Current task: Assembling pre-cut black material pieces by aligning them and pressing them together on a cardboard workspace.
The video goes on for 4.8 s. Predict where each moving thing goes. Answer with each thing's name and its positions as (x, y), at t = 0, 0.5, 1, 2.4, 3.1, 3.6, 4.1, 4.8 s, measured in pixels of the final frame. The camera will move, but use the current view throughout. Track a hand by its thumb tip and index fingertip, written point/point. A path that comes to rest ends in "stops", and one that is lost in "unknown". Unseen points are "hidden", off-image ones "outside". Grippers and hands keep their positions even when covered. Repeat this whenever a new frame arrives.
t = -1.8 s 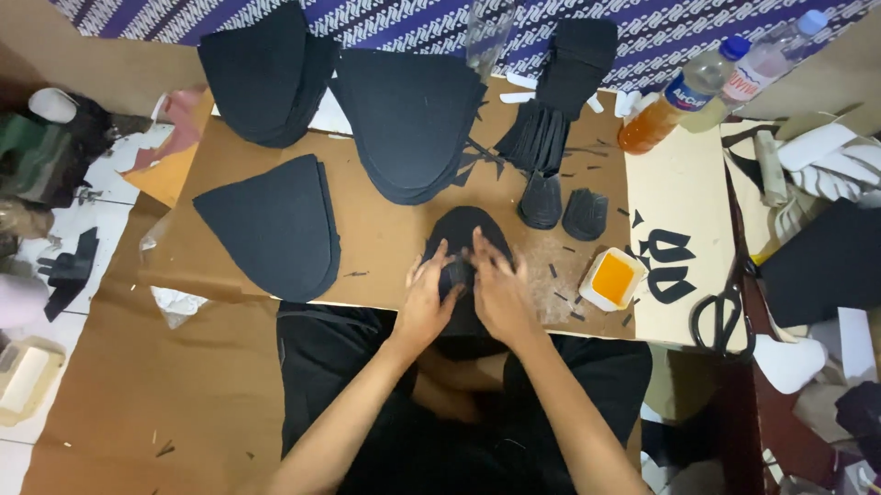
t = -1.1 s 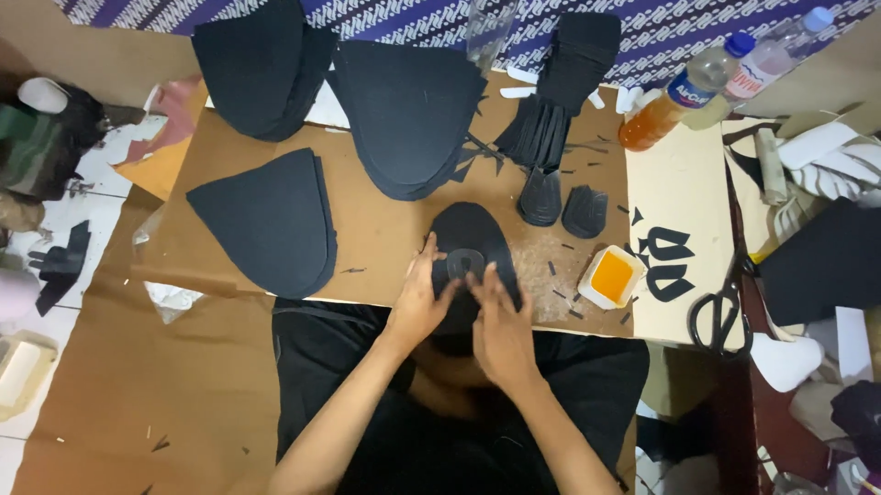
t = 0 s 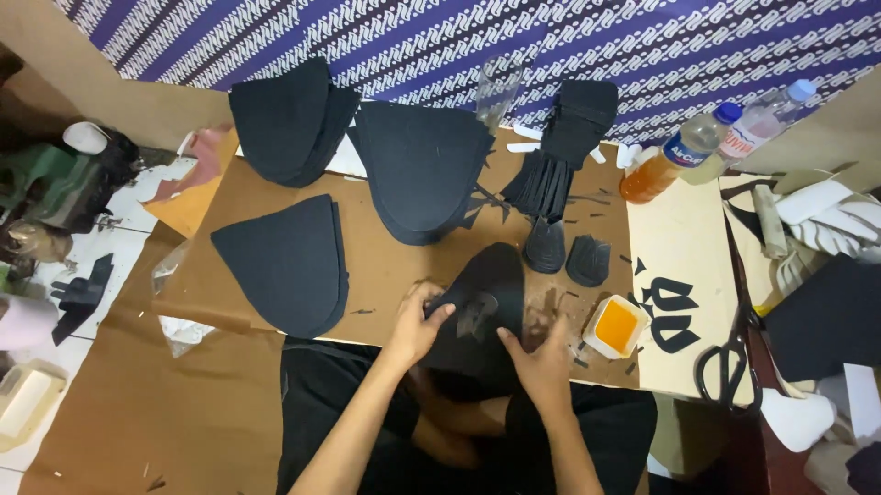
black shoe panel with glued patch: (476, 319) (477, 342) (452, 341) (258, 81) (289, 114) stops
black rounded shoe panel: (420, 162) (420, 162) (420, 162) (420, 162) (420, 162) (420, 162) (446, 160) (444, 150)
left hand: (447, 311)/(444, 301) (474, 317)/(505, 271) (440, 388)/(448, 385) (280, 152)/(263, 141) (286, 178)/(273, 179) (464, 301)/(452, 322) (439, 171)/(400, 152) (433, 168)/(400, 133)
right hand: (504, 335)/(551, 310) (512, 360)/(560, 321) (469, 408)/(528, 368) (523, 336)/(549, 322) (521, 332)/(535, 335) (517, 348)/(535, 316) (529, 353)/(550, 324) (616, 336)/(636, 328)

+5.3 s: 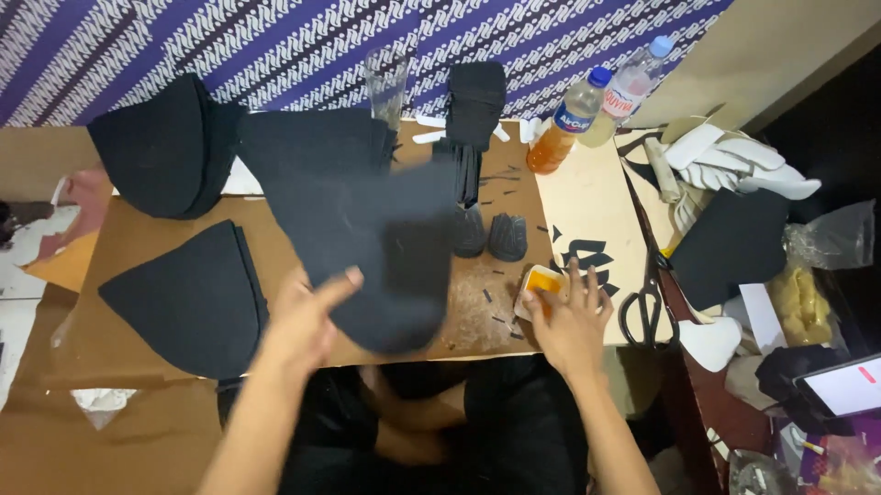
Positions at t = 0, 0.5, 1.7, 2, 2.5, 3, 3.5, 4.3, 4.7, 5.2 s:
black rounded shoe panel: (379, 252) (401, 316) (406, 301) stops
left hand: (361, 276)/(346, 257) (381, 315)/(364, 299) (369, 298)/(376, 282) (363, 298)/(332, 252) (367, 298)/(373, 280) (365, 297)/(372, 278) (365, 297)/(371, 279) (371, 299)/(366, 268) stops
right hand: (528, 294)/(537, 297) (533, 313)/(542, 320) (534, 325)/(549, 315) (515, 325)/(528, 331) (414, 306)/(393, 291) (407, 306)/(391, 293) (411, 324)/(389, 316) (422, 314)/(397, 307) (422, 333)/(395, 324) (425, 319)/(402, 295)

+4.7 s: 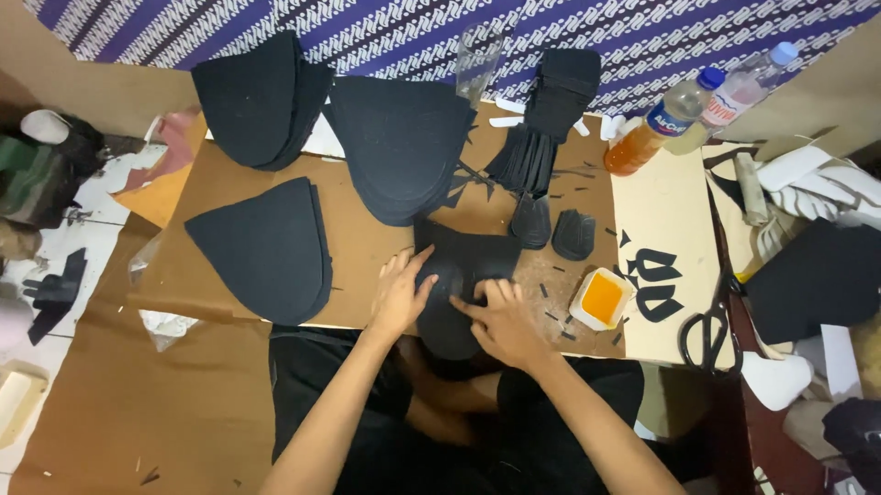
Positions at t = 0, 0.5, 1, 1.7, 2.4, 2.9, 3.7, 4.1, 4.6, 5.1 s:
black rounded shoe panel: (461, 283) (461, 284) (449, 291) (426, 280) (446, 272) (459, 296) (456, 296) stops
left hand: (434, 278)/(434, 247) (434, 278)/(435, 250) (425, 279)/(419, 272) (415, 316)/(400, 287) (455, 301)/(449, 272) (486, 383)/(491, 355) (421, 282)/(409, 259) stops
right hand: (478, 319)/(452, 306) (482, 306)/(463, 278) (591, 307)/(608, 299) (608, 317)/(615, 317) (614, 320)/(619, 317) (613, 330)/(621, 328) (461, 313)/(476, 288) (457, 314)/(465, 288) (450, 316)/(448, 292) (454, 312)/(447, 291)

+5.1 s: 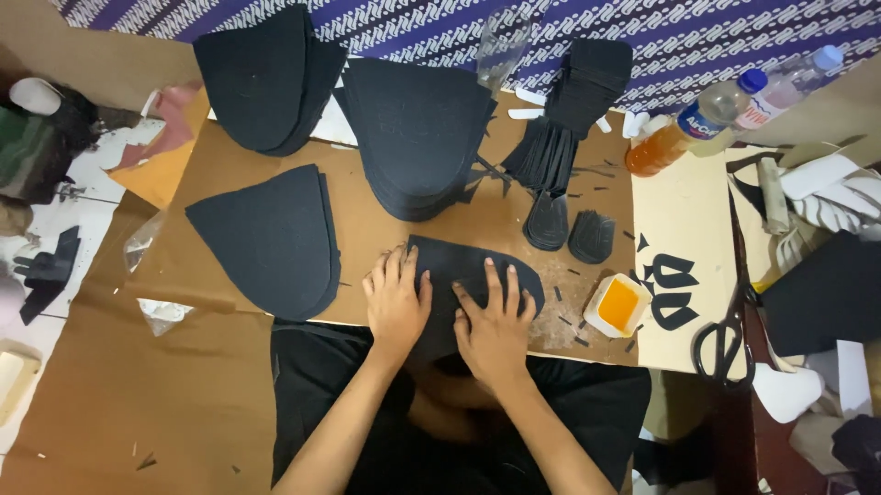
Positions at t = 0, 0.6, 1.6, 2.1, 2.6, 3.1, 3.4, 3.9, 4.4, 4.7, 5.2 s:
black rounded shoe panel: (463, 286) (463, 286) (463, 293) (463, 292) (453, 299) (495, 329) (496, 308) (488, 310) stops
left hand: (428, 274)/(417, 249) (427, 273)/(417, 249) (431, 276)/(400, 249) (438, 289)/(404, 266) (427, 281)/(415, 272) (451, 345)/(451, 342) (457, 332)/(455, 319) (454, 331)/(431, 339) (454, 332)/(436, 350) stops
right hand: (463, 310)/(455, 287) (463, 312)/(452, 290) (602, 316)/(608, 293) (617, 309)/(617, 314) (639, 326)/(630, 336) (643, 337)/(645, 327) (644, 339)/(643, 328) (580, 343)/(577, 321) (480, 328)/(493, 294) (476, 323)/(488, 291) (490, 323)/(479, 299)

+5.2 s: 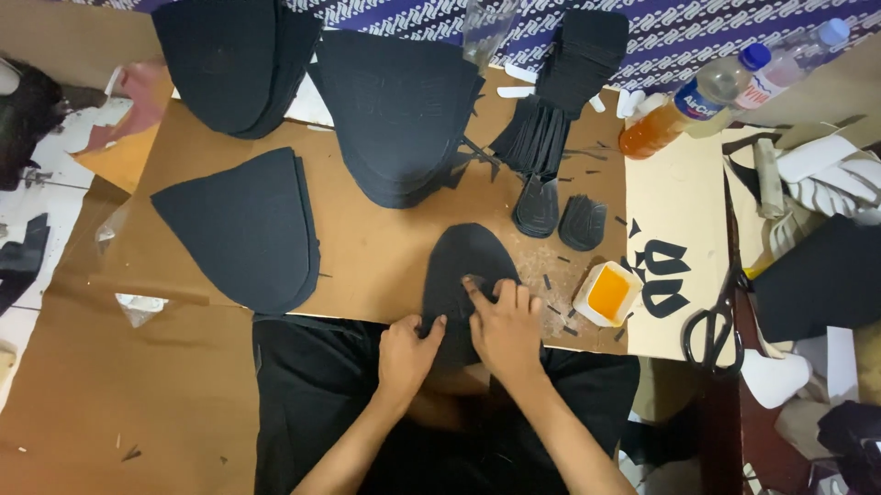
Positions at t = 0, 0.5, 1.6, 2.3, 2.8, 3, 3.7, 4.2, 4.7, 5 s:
small black U-shaped patch: (666, 257) (666, 257) (666, 257) (666, 257) (666, 257) (666, 257) (680, 259) (657, 252) (568, 319) (478, 341)
left hand: (437, 317)/(427, 342) (436, 318)/(425, 345) (436, 315)/(425, 342) (436, 314)/(424, 341) (432, 314)/(424, 342) (432, 314)/(423, 342) (431, 300)/(421, 303) (419, 309)/(405, 297) (494, 329)/(482, 270) (472, 334)/(481, 338)
right hand: (479, 310)/(467, 285) (490, 305)/(473, 280) (488, 307)/(483, 285) (471, 318)/(464, 289) (493, 319)/(475, 288) (489, 323)/(475, 298) (658, 283)/(684, 248) (650, 269)/(668, 234) (615, 322)/(623, 270) (500, 346)/(523, 292)

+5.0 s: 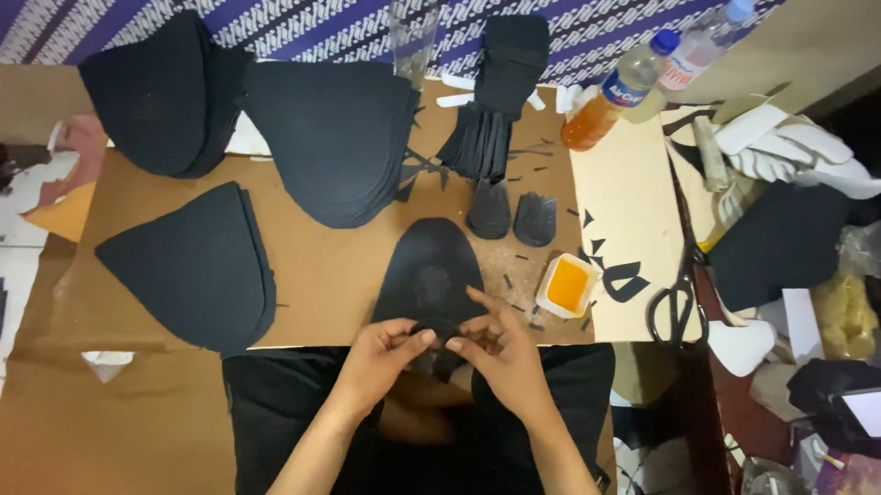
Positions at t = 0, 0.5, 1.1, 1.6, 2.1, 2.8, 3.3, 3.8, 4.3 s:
small black U-shaped patch: (439, 344) (436, 311) (435, 291) stops
left hand: (426, 337)/(436, 341) (420, 304)/(416, 305) (416, 281)/(410, 285) (416, 277)/(409, 284) (417, 280)/(405, 285) (415, 281)/(404, 283) (414, 275)/(424, 269) (427, 293)/(427, 270) (428, 295)/(426, 271)
right hand: (452, 346)/(471, 291) (452, 303)/(468, 283) (453, 281)/(471, 261) (450, 276)/(474, 263) (450, 278)/(472, 263) (450, 274)/(473, 271) (451, 275)/(452, 244) (445, 290)/(451, 247) (445, 292)/(448, 246)

